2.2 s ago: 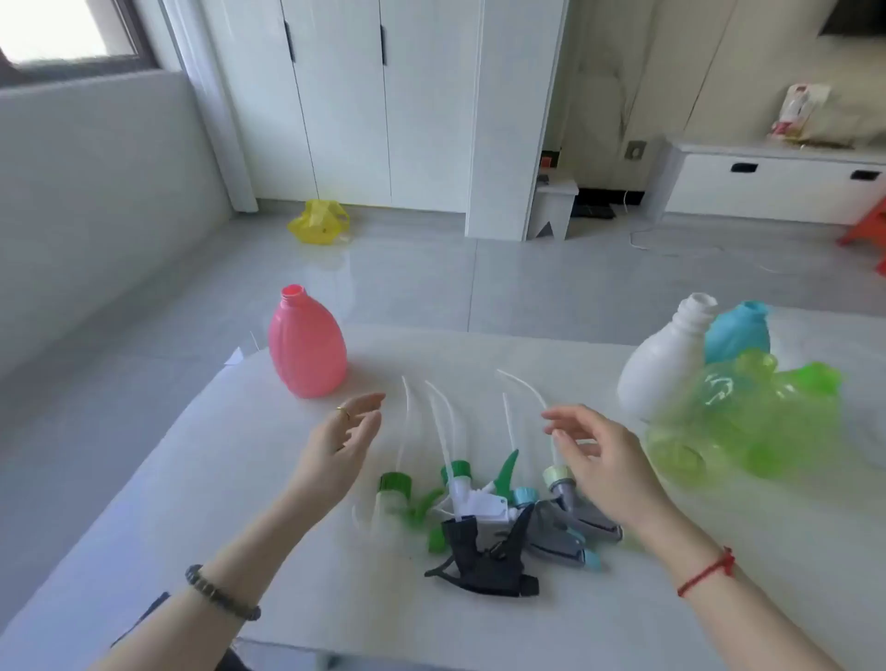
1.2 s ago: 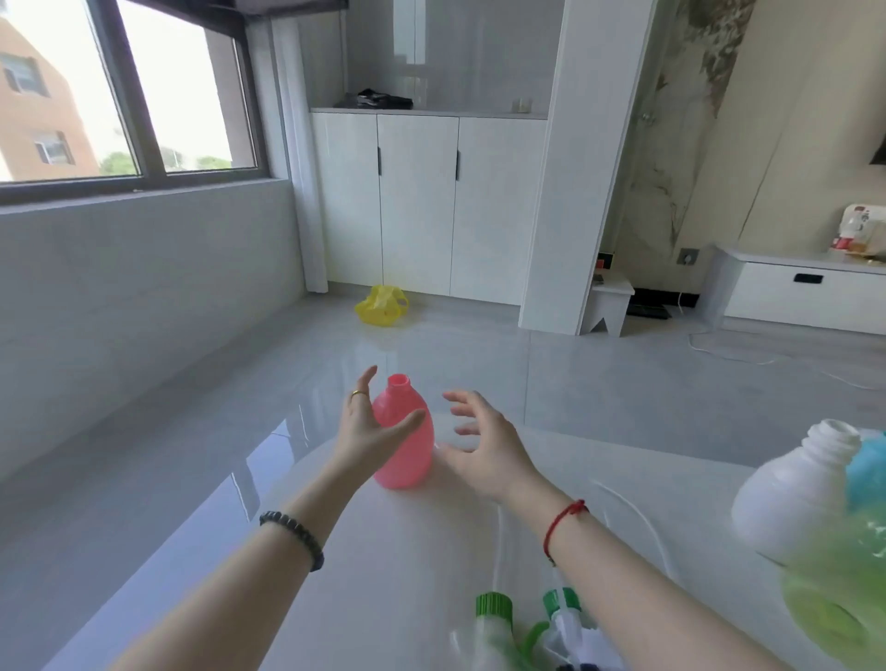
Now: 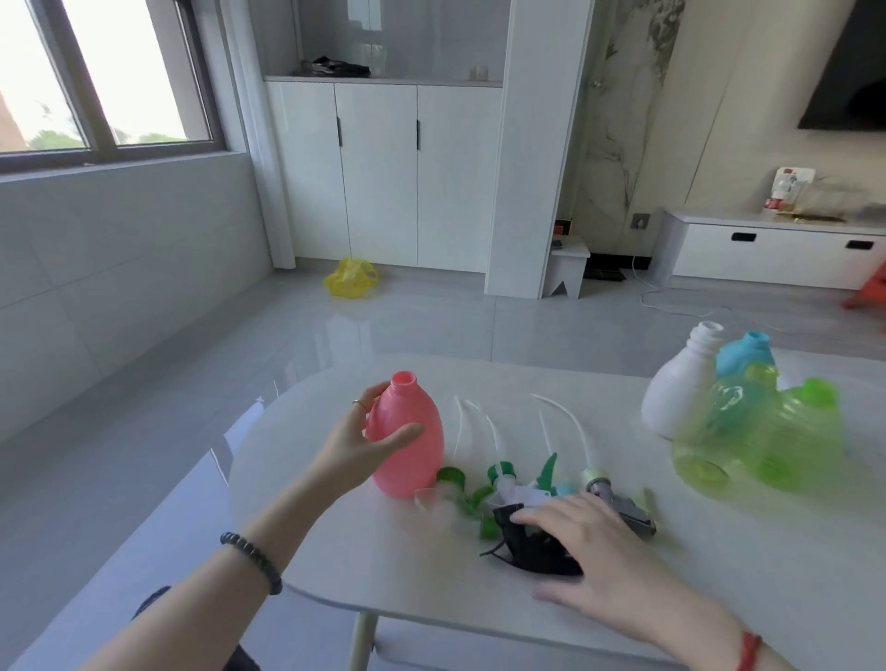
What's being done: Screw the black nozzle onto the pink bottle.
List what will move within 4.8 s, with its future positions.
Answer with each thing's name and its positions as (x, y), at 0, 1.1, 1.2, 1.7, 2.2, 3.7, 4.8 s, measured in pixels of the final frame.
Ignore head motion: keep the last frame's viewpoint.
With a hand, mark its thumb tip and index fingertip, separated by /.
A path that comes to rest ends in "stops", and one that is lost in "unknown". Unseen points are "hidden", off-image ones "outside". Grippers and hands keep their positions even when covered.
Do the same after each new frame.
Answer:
black spray nozzle: (533, 546) (466, 241) (467, 235) (410, 344) (413, 356) (394, 365) (394, 349)
right hand: (522, 587)/(496, 512) (457, 194)/(449, 240) (458, 182)/(455, 230) (403, 346)/(397, 339) (414, 359)/(424, 361) (403, 362)/(390, 360) (394, 399)/(399, 369)

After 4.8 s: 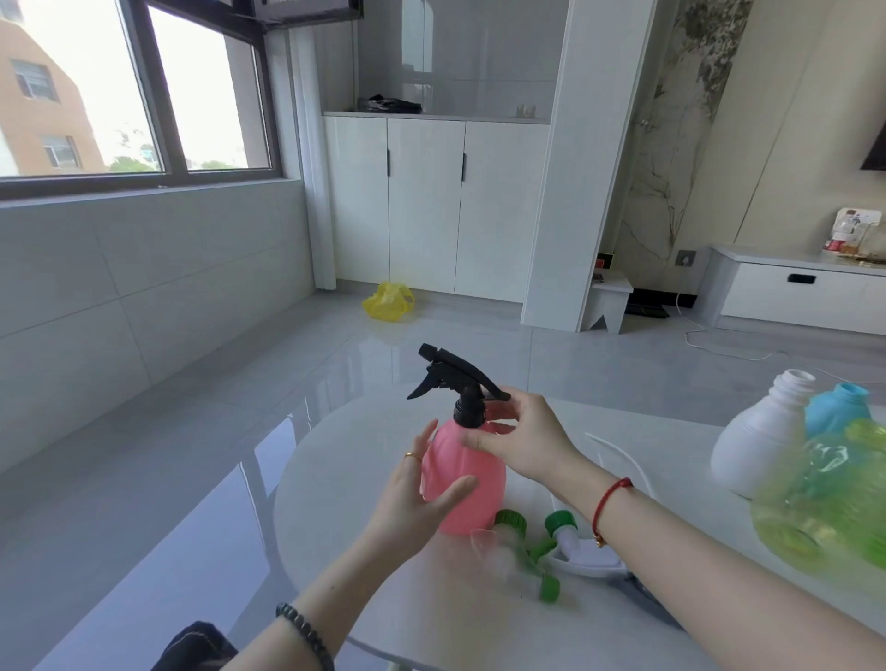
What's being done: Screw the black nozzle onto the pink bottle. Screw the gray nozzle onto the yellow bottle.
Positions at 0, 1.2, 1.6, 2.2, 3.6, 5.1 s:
pink bottle: (465, 475) (437, 386) stops
black spray nozzle: (458, 379) (441, 301) stops
translucent yellow bottle: (810, 505) (810, 505) (810, 505) (810, 505) (473, 476) (484, 465)
gray spray nozzle with yellow trigger: (696, 577) (696, 577) (696, 577) (696, 577) (696, 577) (592, 227)
left hand: (476, 476)/(446, 417) (431, 379)/(396, 348) (543, 425)/(511, 385) (820, 490)/(776, 436) (466, 450)/(441, 407) (499, 461)/(465, 411)
right hand: (454, 431)/(460, 400) (444, 398)/(473, 352) (601, 480)/(624, 414) (828, 524)/outside (693, 569)/(670, 506) (566, 190)/(569, 207)

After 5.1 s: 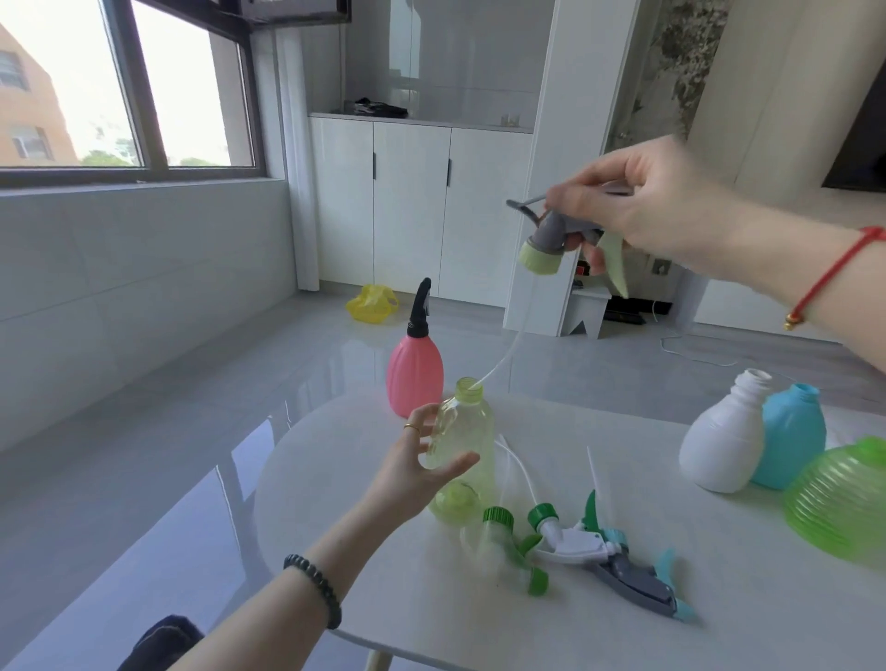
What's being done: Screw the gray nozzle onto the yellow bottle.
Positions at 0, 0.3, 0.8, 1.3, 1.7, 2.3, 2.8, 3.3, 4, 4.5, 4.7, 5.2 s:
gray spray nozzle with yellow trigger: (565, 230) (491, 318) (481, 355) (482, 348) (489, 346) (492, 348) (494, 349) (492, 350) (487, 345) stops
left hand: (478, 455)/(446, 406) (476, 455)/(446, 406) (486, 453)/(453, 404) (473, 362)/(470, 329) (478, 363)/(478, 358) (482, 363)/(480, 357) (481, 367)/(478, 358) (479, 369)/(475, 361) (478, 366)/(476, 363) (481, 363)/(477, 362) (479, 364)/(477, 361) (476, 363)/(468, 358)
right hand: (540, 194)/(544, 211) (478, 334)/(479, 317) (476, 367)/(463, 359) (471, 369)/(462, 347) (474, 405)/(482, 379) (459, 387)/(460, 370) (461, 384)/(457, 374) (457, 390)/(455, 383) (446, 391)/(471, 375) (454, 395)/(473, 376) (462, 383)/(463, 374) (450, 387)/(452, 378)

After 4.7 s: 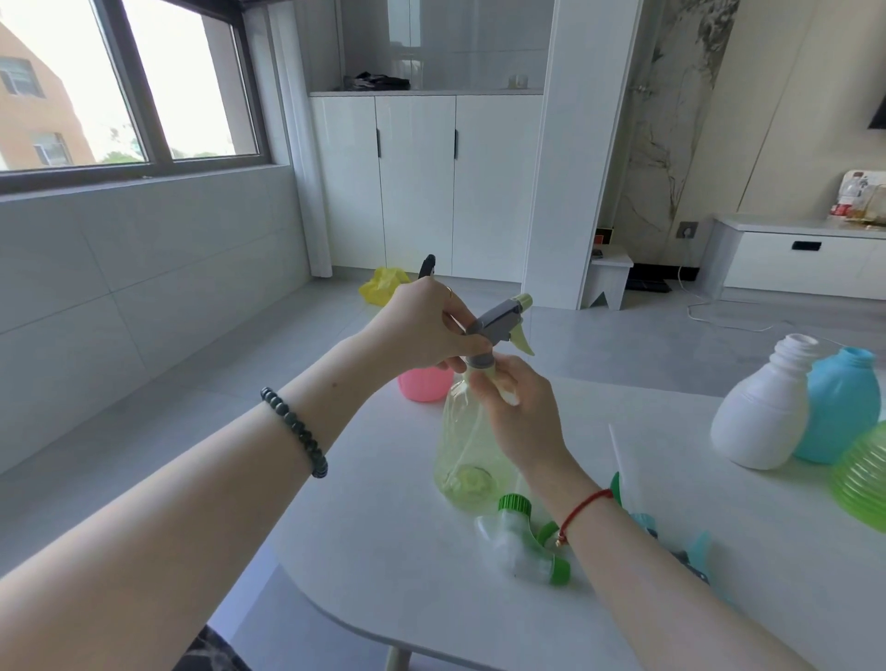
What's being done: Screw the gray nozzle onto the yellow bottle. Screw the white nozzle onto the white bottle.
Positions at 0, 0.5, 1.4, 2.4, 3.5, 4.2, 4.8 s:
translucent yellow bottle: (471, 445) (467, 447) (383, 393) (392, 385) stops
gray spray nozzle with yellow trigger: (496, 324) (489, 323) (380, 299) (386, 293) stops
white bottle: (761, 408) (761, 408) (761, 408) (761, 408) (693, 364) (467, 451) (516, 456)
translucent white nozzle with green trigger: (519, 542) (519, 542) (519, 542) (519, 542) (519, 542) (519, 542) (609, 530)
left hand: (485, 343)/(481, 341) (481, 343)/(472, 338) (397, 415)/(362, 365) (555, 430)/(534, 397) (721, 346)/(708, 314) (481, 410)/(468, 381) (531, 419)/(512, 388)
right hand: (468, 365)/(468, 356) (456, 370)/(458, 360) (406, 415)/(419, 365) (759, 457)/(761, 407) (701, 364)/(714, 319) (521, 586)/(500, 504) (618, 550)/(585, 486)

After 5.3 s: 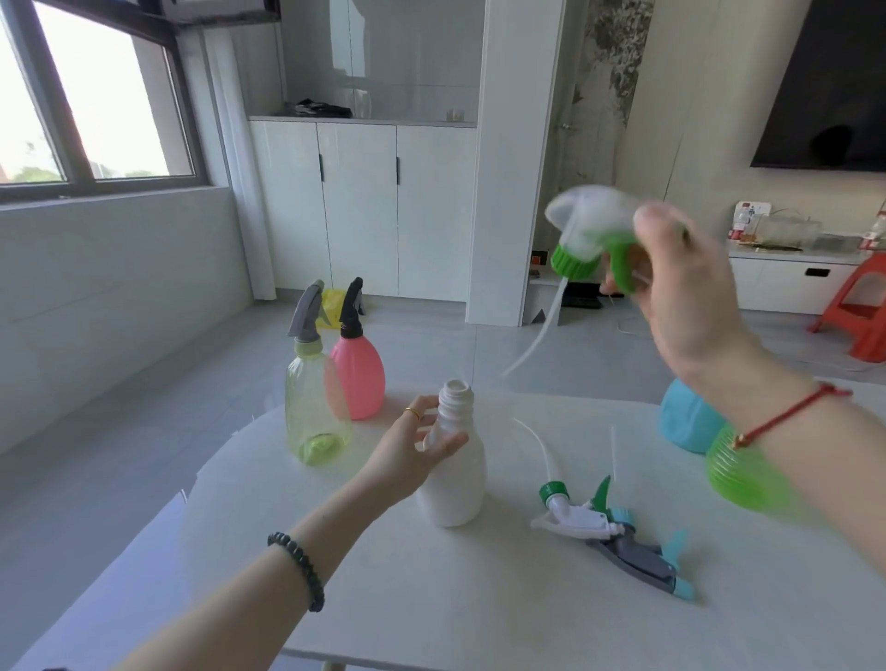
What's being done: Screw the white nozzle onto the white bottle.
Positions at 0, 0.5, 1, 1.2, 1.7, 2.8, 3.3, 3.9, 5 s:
translucent white nozzle with green trigger: (592, 226) (510, 219) (465, 356) (462, 354) (478, 360) (469, 360) (477, 354) (472, 345) (476, 352)
left hand: (466, 432)/(451, 401) (470, 431)/(455, 401) (470, 433)/(454, 401) (470, 433)/(452, 400) (472, 434)/(456, 402) (471, 436)/(456, 398) (479, 361)/(481, 334) (482, 349)/(471, 329) (483, 359)/(477, 329)
right hand: (633, 210)/(608, 218) (540, 183)/(520, 221) (451, 379)/(458, 365) (449, 383)/(458, 368) (454, 384)/(458, 383) (438, 387)/(455, 392) (443, 391)/(465, 387) (448, 389)/(462, 374) (449, 393)/(451, 388)

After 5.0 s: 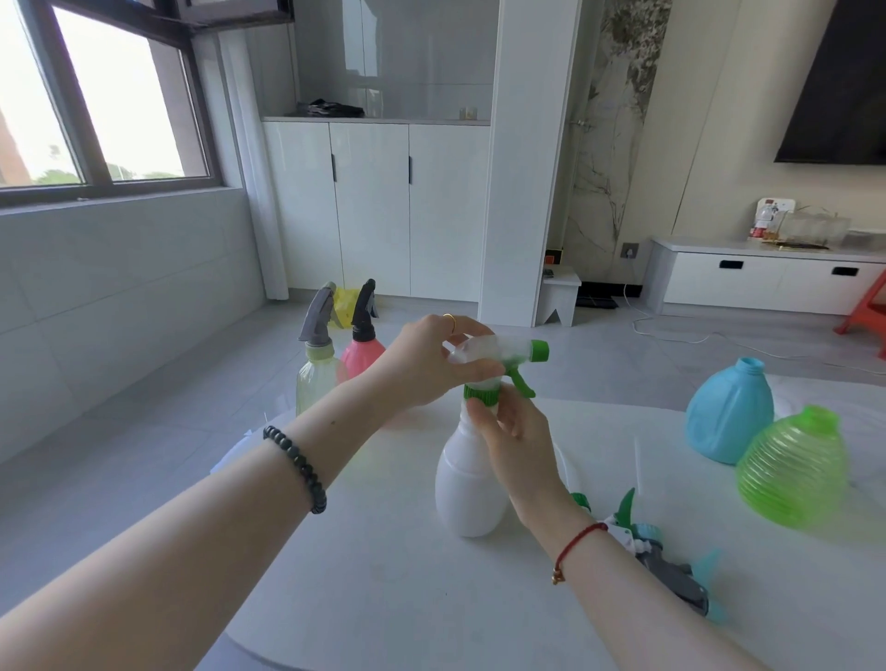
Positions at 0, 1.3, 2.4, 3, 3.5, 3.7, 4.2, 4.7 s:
white bottle: (472, 477) (472, 477) (472, 477) (472, 477) (472, 477) (472, 477) (378, 482) (278, 470)
translucent white nozzle with green trigger: (494, 357) (496, 359) (496, 361) (494, 361) (495, 361) (493, 362) (386, 351) (251, 354)
left hand: (502, 365)/(495, 333) (507, 367)/(501, 339) (506, 368)/(495, 340) (507, 368)/(492, 339) (509, 365)/(489, 343) (506, 363)/(485, 336) (392, 506)/(371, 434) (284, 487)/(262, 434)
right hand: (466, 401)/(468, 395) (462, 396)/(473, 380) (467, 401)/(472, 396) (460, 396)/(471, 388) (464, 397)/(471, 390) (464, 397)/(471, 386) (365, 391)/(357, 386) (299, 481)/(312, 423)

